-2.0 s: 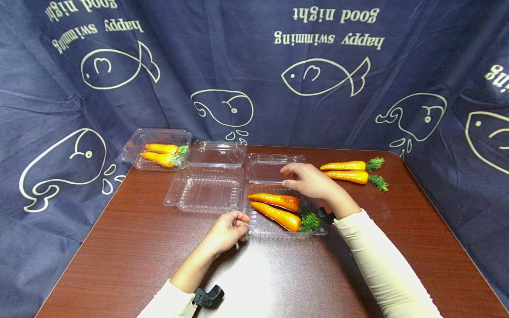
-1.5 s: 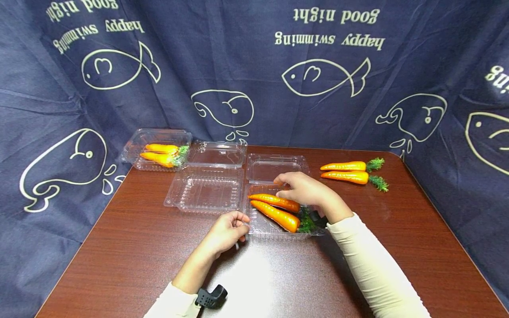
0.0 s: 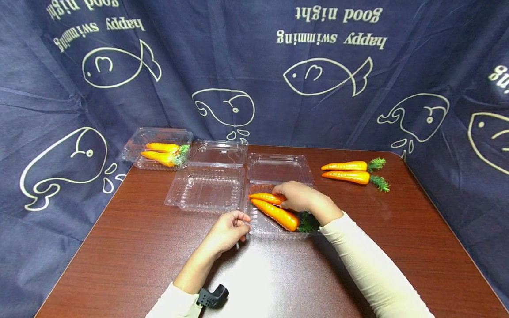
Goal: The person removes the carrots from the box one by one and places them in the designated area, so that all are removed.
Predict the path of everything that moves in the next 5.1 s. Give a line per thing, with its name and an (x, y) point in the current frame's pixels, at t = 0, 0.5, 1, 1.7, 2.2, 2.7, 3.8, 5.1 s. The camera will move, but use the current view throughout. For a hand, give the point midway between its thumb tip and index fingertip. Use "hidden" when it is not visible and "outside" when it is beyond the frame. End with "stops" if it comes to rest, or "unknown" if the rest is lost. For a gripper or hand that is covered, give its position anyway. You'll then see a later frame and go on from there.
orange toy carrot: (278, 201) (278, 199) (278, 197) (278, 191) (281, 186) (287, 181) (328, 185) (352, 187)
right hand: (282, 203) (283, 201) (281, 198) (283, 191) (286, 186) (293, 181) (332, 184) (358, 187)

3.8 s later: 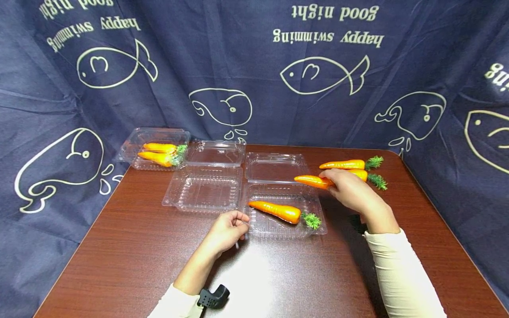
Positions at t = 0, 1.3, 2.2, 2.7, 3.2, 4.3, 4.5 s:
orange toy carrot: (325, 184) (351, 186) (349, 184) (349, 183) (349, 190) stops
right hand: (330, 184) (356, 186) (353, 184) (351, 184) (337, 179) (312, 181) (307, 184)

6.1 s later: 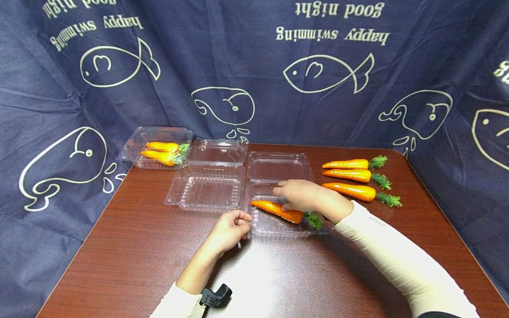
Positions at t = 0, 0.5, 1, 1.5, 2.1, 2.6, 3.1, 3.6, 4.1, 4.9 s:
orange toy carrot: (282, 212) (282, 212) (280, 210) (280, 208) (281, 200) (292, 189) (320, 188) (347, 192) (353, 199) (351, 197)
right hand: (284, 206) (282, 208) (283, 210) (284, 208) (286, 201) (297, 191) (326, 190) (353, 194) (361, 201) (359, 198)

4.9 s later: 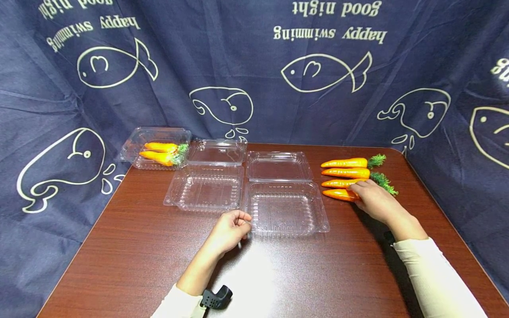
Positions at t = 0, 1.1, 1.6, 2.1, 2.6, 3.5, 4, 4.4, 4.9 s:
open clear plastic clamshell box: (282, 193) (282, 193) (282, 192) (280, 186) (280, 184) (278, 177) stops
left hand: (254, 226) (255, 225) (255, 224) (254, 216) (256, 212) (258, 204) (254, 199) (243, 195) (207, 175)
right hand: (358, 197) (345, 194) (337, 195) (336, 196) (337, 197) (337, 198) (329, 192) (325, 186) (323, 181)

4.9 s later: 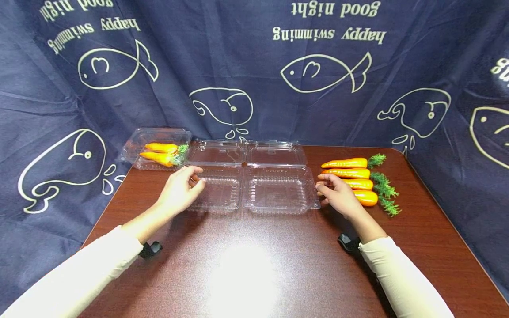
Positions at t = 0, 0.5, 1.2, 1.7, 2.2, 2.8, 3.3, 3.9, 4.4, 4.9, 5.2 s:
closed clear plastic box of carrots: (157, 149) (157, 149) (157, 150) (156, 151) (152, 156) (146, 164) (140, 174) (129, 188) (121, 200) stops
left hand: (207, 176) (176, 149) (169, 153) (166, 155) (162, 160) (157, 170) (149, 182) (138, 200) (130, 213) (129, 211) (138, 207)
right hand: (322, 182) (320, 179) (319, 180) (317, 181) (317, 180) (317, 180) (316, 181) (314, 181) stops

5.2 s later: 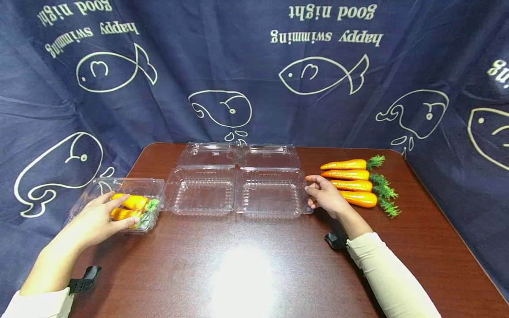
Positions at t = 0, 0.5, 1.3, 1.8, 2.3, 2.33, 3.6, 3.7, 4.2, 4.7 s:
open clear plastic clamshell box: (270, 180) (269, 181) (269, 180) (267, 180) (265, 180) (265, 180) (242, 180) (240, 180) (233, 179) (225, 178)
open clear plastic clamshell box: (204, 178) (203, 180) (201, 180) (200, 179) (197, 179) (197, 179) (178, 176) (176, 176) (168, 175) (160, 176)
closed clear plastic box of carrots: (119, 205) (116, 210) (105, 234) (105, 236) (100, 241) (101, 241) (131, 239) (137, 239) (162, 240) (185, 239)
left hand: (136, 210) (133, 217) (116, 247) (118, 249) (110, 256) (111, 256) (144, 254) (148, 254) (170, 257) (191, 264)
right hand: (310, 185) (310, 185) (309, 185) (305, 185) (304, 185) (304, 185) (279, 185) (278, 185) (269, 184) (262, 182)

